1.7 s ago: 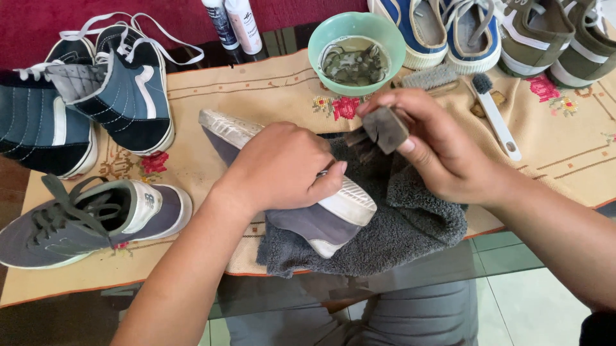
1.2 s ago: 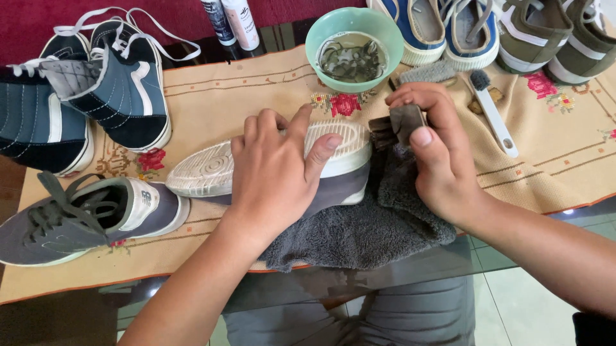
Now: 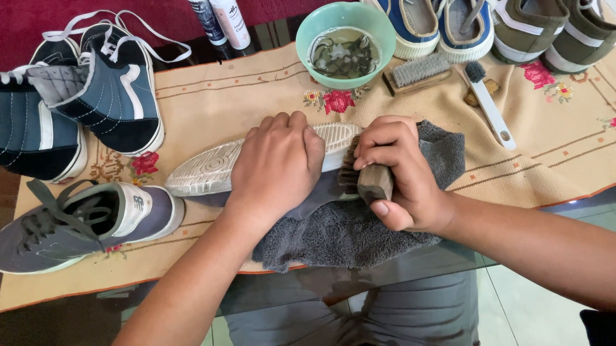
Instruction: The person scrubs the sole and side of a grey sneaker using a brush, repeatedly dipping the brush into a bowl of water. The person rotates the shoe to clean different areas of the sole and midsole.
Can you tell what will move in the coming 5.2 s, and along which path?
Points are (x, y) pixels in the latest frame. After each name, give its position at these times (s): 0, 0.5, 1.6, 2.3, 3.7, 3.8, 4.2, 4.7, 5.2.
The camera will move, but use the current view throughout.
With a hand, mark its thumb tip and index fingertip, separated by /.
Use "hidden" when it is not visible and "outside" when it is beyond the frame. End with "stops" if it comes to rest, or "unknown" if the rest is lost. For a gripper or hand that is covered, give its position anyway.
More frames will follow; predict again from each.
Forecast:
grey sneaker with white sole: (269, 167) (270, 168) (270, 167) (269, 168) (280, 186) (282, 191) (262, 197) stops
wooden brush with dark bristles: (368, 179) (375, 152) (366, 159) (377, 139) (383, 122) (385, 120) (410, 94) (377, 179) (370, 176)
left hand: (313, 132)/(303, 139) (313, 131)/(304, 140) (314, 134)/(304, 142) (313, 132)/(306, 142) (344, 236)/(322, 198) (321, 272)/(329, 192) (352, 203)/(303, 166) (360, 213)/(309, 171) (352, 214)/(308, 173)
right hand: (374, 211)/(357, 163) (367, 181)/(361, 139) (362, 174)/(357, 139) (365, 165)/(359, 131) (412, 94)/(370, 107) (412, 90)/(371, 106) (452, 69)/(401, 71) (390, 195)/(385, 161) (369, 184)/(375, 164)

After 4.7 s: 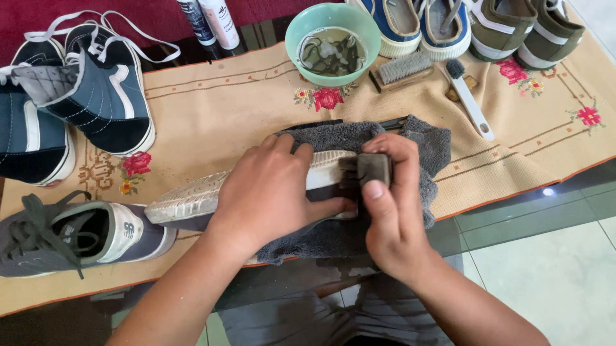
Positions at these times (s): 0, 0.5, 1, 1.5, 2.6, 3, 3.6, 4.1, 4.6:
wooden brush with dark bristles: (367, 170) (360, 169) (349, 175) (372, 161) (370, 155) (336, 196) (356, 185) (371, 160) (342, 191)
left hand: (351, 206)/(301, 167) (343, 207)/(300, 169) (350, 207)/(305, 168) (354, 208)/(304, 166) (352, 202)/(304, 166) (327, 203)/(304, 170) (344, 206)/(304, 169) stops
right hand: (380, 184)/(374, 153) (359, 176)/(364, 157) (352, 184)/(350, 155) (368, 170)/(364, 155) (365, 162)/(364, 145) (334, 209)/(327, 188) (360, 195)/(351, 175) (367, 171)/(363, 155) (355, 190)/(348, 170)

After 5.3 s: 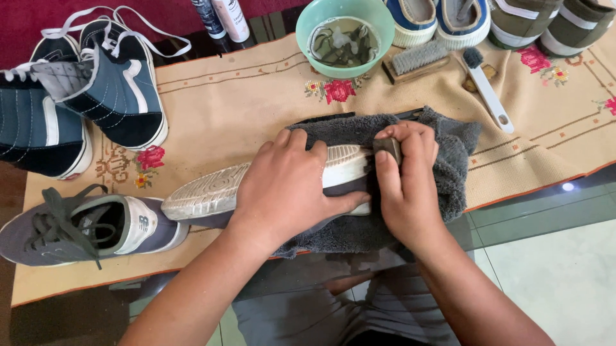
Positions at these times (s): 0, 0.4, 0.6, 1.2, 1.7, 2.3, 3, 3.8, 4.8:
wooden brush with dark bristles: (384, 151) (381, 153) (380, 156) (365, 182) (371, 176) (367, 185) (367, 189) (352, 194) (387, 151)
right hand: (382, 162)/(375, 147) (381, 160)/(376, 145) (377, 165)/(374, 151) (372, 178)/(365, 162) (369, 182)/(360, 166) (368, 195)/(356, 179) (370, 197)/(362, 176) (360, 193)/(355, 174) (388, 152)/(386, 139)

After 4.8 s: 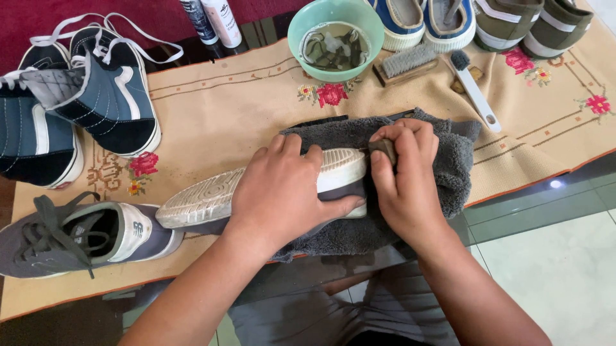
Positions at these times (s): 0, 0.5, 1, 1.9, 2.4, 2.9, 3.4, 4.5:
grey sneaker with white sole: (264, 191) (264, 191) (263, 187) (262, 192) (291, 168) (283, 166) (284, 156) (282, 157)
wooden brush with dark bristles: (380, 152) (381, 156) (384, 155) (354, 195) (443, 132) (397, 159) (400, 127) (384, 198)
left hand: (357, 202)/(310, 167) (358, 201)/(309, 167) (358, 200)/(309, 165) (350, 202)/(311, 166) (364, 205)/(329, 114) (365, 200)/(336, 117) (362, 184)/(340, 104) (350, 188)/(339, 107)
right hand: (382, 152)/(379, 140) (386, 158)/(379, 147) (383, 162)/(374, 150) (363, 196)/(353, 177) (472, 138)/(444, 107) (423, 225)/(375, 139) (405, 198)/(383, 139) (376, 224)/(357, 192)

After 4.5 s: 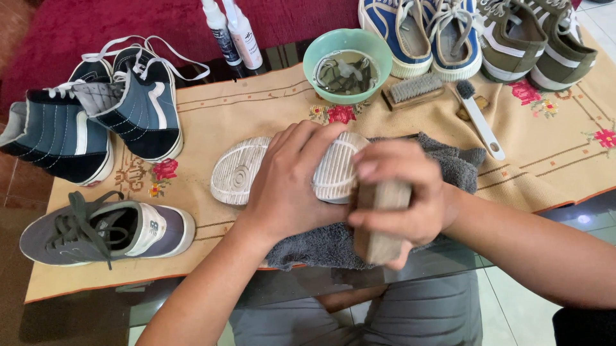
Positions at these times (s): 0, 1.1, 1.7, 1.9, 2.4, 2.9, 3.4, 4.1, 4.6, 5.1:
wooden brush with dark bristles: (380, 213) (382, 190) (381, 184) (379, 193) (384, 199) (383, 195) (384, 197) (384, 187) (391, 172) (365, 210)
left hand: (352, 204)/(345, 127) (358, 205)/(345, 134) (354, 208)/(342, 134) (353, 205)/(339, 132) (361, 202)/(339, 136) (359, 190)/(337, 131) (359, 195)/(338, 133) (357, 193)/(335, 133) (363, 194)/(333, 132) (357, 182)/(333, 130)
right hand: (372, 237)/(356, 207) (387, 246)/(357, 188) (370, 220)/(358, 180) (368, 229)/(357, 191) (381, 229)/(372, 186) (378, 235)/(366, 195) (378, 226)/(367, 187) (379, 221)/(366, 180) (375, 220)/(372, 173) (359, 244)/(354, 221)

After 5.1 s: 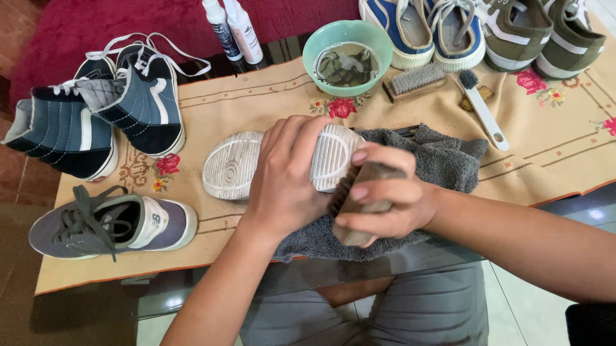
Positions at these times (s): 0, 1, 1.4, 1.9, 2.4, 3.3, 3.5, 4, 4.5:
grey sneaker with white sole: (284, 161) (281, 163) (281, 163) (292, 166) (294, 172) (292, 169) (293, 169) (290, 172) (241, 162)
wooden brush with dark bristles: (362, 201) (381, 177) (373, 193) (400, 106) (390, 115) (352, 57) (336, 64) stops
left hand: (355, 173)/(330, 121) (356, 184)/(329, 125) (354, 183)/(326, 123) (353, 192)/(318, 129) (349, 221)/(309, 141) (346, 204)/(334, 162) (342, 205)/(345, 146) (344, 215)/(355, 152) (327, 167)/(340, 151)
right hand: (357, 235)/(351, 212) (383, 219)/(367, 182) (386, 233)/(366, 197) (407, 131)/(397, 90) (404, 134)/(389, 86) (340, 72)/(342, 35) (325, 82)/(331, 47) (329, 79)/(330, 50) (325, 83)/(327, 52)

